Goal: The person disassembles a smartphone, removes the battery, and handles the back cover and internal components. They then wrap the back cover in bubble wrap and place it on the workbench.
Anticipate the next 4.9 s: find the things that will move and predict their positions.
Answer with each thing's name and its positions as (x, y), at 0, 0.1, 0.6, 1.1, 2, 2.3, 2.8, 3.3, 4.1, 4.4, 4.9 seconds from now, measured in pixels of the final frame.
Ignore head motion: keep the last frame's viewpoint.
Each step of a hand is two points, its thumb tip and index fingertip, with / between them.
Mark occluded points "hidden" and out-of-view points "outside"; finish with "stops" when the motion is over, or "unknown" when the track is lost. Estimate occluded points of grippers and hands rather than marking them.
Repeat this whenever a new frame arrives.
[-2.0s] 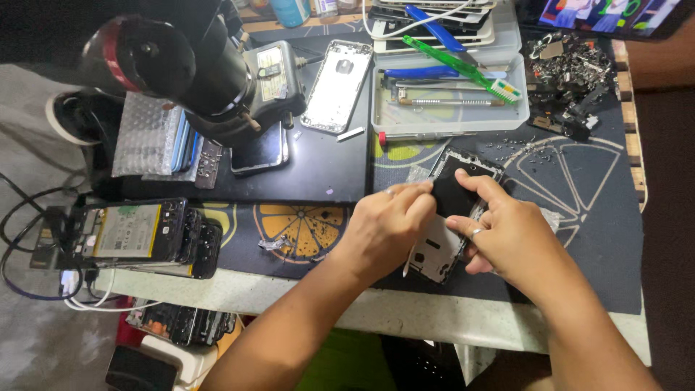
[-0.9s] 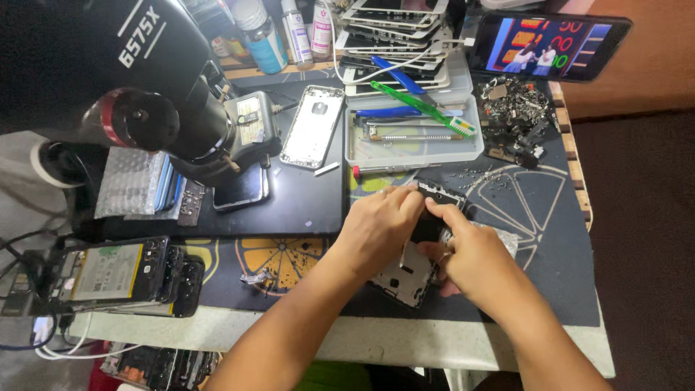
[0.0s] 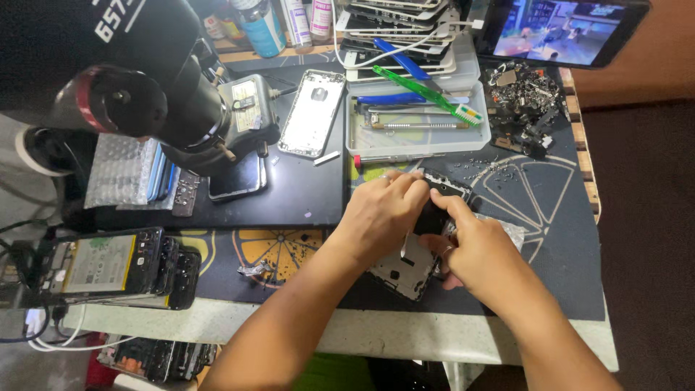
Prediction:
smartphone body with exposed frame: (421, 237) (422, 237) (418, 233) (420, 233) (426, 234) (419, 236) (419, 240) (423, 236) (435, 228) (435, 228) (453, 222)
thin metal pry tool: (407, 235) (402, 247) (361, 314) (353, 316) (389, 264) (397, 222) (384, 234) (378, 227) stops
bubble wrap sleeve with marker writing: (508, 232) (508, 232) (508, 232) (508, 232) (508, 232) (508, 232) (508, 232) (508, 232) (508, 232) (508, 232) (454, 227)
left hand: (414, 208)/(416, 196) (414, 211)/(414, 203) (368, 292)/(363, 289) (366, 283)/(356, 286) (403, 224)/(401, 216) (414, 189)/(414, 178) (402, 203)/(402, 196) (396, 203)/(399, 183) (393, 206)/(389, 196) (392, 203)/(388, 193) (399, 208)/(408, 190)
right hand: (420, 242)/(431, 197) (423, 243)/(431, 195) (416, 239)/(431, 195) (415, 239)/(432, 196) (416, 240)/(431, 198) (439, 249)/(422, 192) (453, 253)/(414, 208) (387, 268)/(417, 211) (448, 288)/(418, 233) (446, 284)/(417, 230) (456, 257)/(425, 227)

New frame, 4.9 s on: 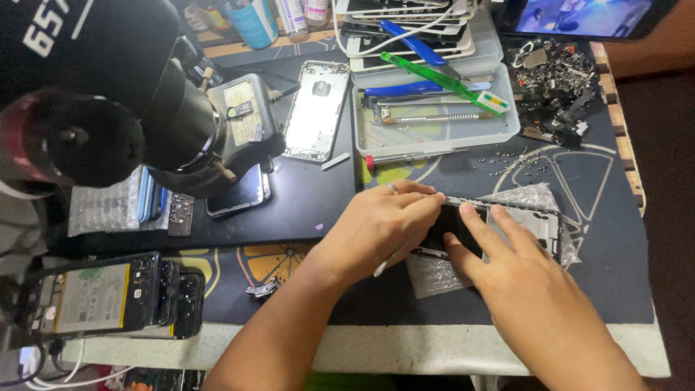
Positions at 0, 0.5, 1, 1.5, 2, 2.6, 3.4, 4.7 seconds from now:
smartphone body with exposed frame: (485, 231) (468, 225) (467, 216) (467, 228) (461, 237) (464, 240) stops
thin metal pry tool: (399, 248) (385, 266) (399, 262) (411, 240) (426, 243) (424, 248) (431, 252) (440, 253)
bubble wrap sleeve with marker writing: (489, 239) (474, 250) (483, 247) (511, 226) (459, 260) stops
left hand: (425, 222)/(436, 202) (401, 258)/(394, 246) (417, 239)/(412, 230) (427, 234)/(421, 225) (448, 221)/(448, 201) (449, 229)/(452, 217) (457, 229)/(455, 218) (467, 230)/(458, 221)
right hand: (491, 271)/(452, 238) (494, 277)/(452, 244) (493, 275)/(455, 241) (475, 284)/(449, 258) (471, 299)/(441, 261) (463, 303)/(441, 267) (458, 304)/(433, 267) (466, 311)/(452, 296)

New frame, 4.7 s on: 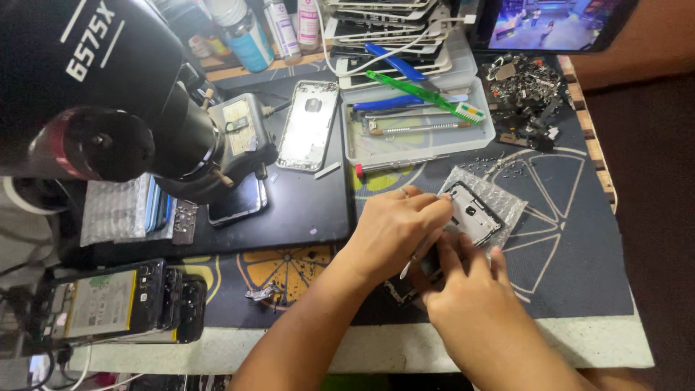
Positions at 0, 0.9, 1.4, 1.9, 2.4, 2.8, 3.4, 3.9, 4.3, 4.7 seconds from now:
smartphone body with exposed frame: (451, 239) (455, 248) (471, 238) (476, 231) (481, 227) (478, 257) (530, 208) (480, 195) (477, 273) (467, 190)
black phone back cover: hidden hidden hidden hidden hidden hidden (530, 208) (480, 195) (477, 273) (467, 190)
thin metal pry tool: (419, 249) (402, 253) (390, 251) (391, 249) (368, 227) (351, 212) (325, 188) (340, 177) (311, 205) (311, 205)
left hand: (443, 226)/(434, 218) (421, 235)/(410, 229) (406, 237)/(398, 232) (416, 232)/(406, 225) (439, 222)/(441, 212) (353, 204)/(348, 200) (297, 208)/(302, 204) (310, 199)/(314, 191) (413, 233)/(461, 205) (461, 261)/(410, 174)
right hand: (449, 306)/(437, 292) (413, 281)/(452, 243) (449, 283)/(451, 242) (457, 289)/(452, 247) (465, 289)/(462, 264) (450, 280)/(471, 230) (556, 195)/(529, 148) (523, 178)/(484, 140) (495, 235)/(458, 209) (561, 212)/(482, 151)

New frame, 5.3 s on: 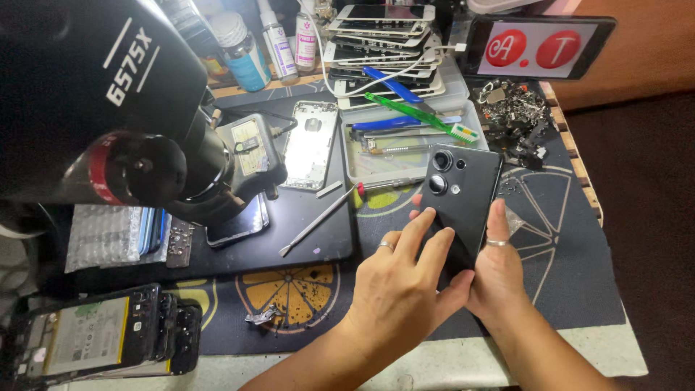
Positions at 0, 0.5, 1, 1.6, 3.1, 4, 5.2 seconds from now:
smartphone body with exposed frame: (458, 212) (458, 217) (486, 225) (503, 204) (507, 224) (504, 215) (504, 215)
black phone back cover: (458, 212) (457, 217) (424, 193) (423, 184) (416, 196) (450, 207) (452, 202)
left hand: (464, 279)/(446, 230) (450, 283)/(449, 231) (384, 226)/(387, 189) (394, 218)/(385, 163) (388, 226)/(385, 170) (418, 232)/(413, 185) (418, 237)/(419, 180)
right hand: (505, 200)/(438, 190) (500, 217)/(458, 191) (542, 202)/(482, 184) (502, 213)/(502, 182) (494, 216)/(513, 171) (487, 222)/(480, 205) (488, 210)/(480, 214)

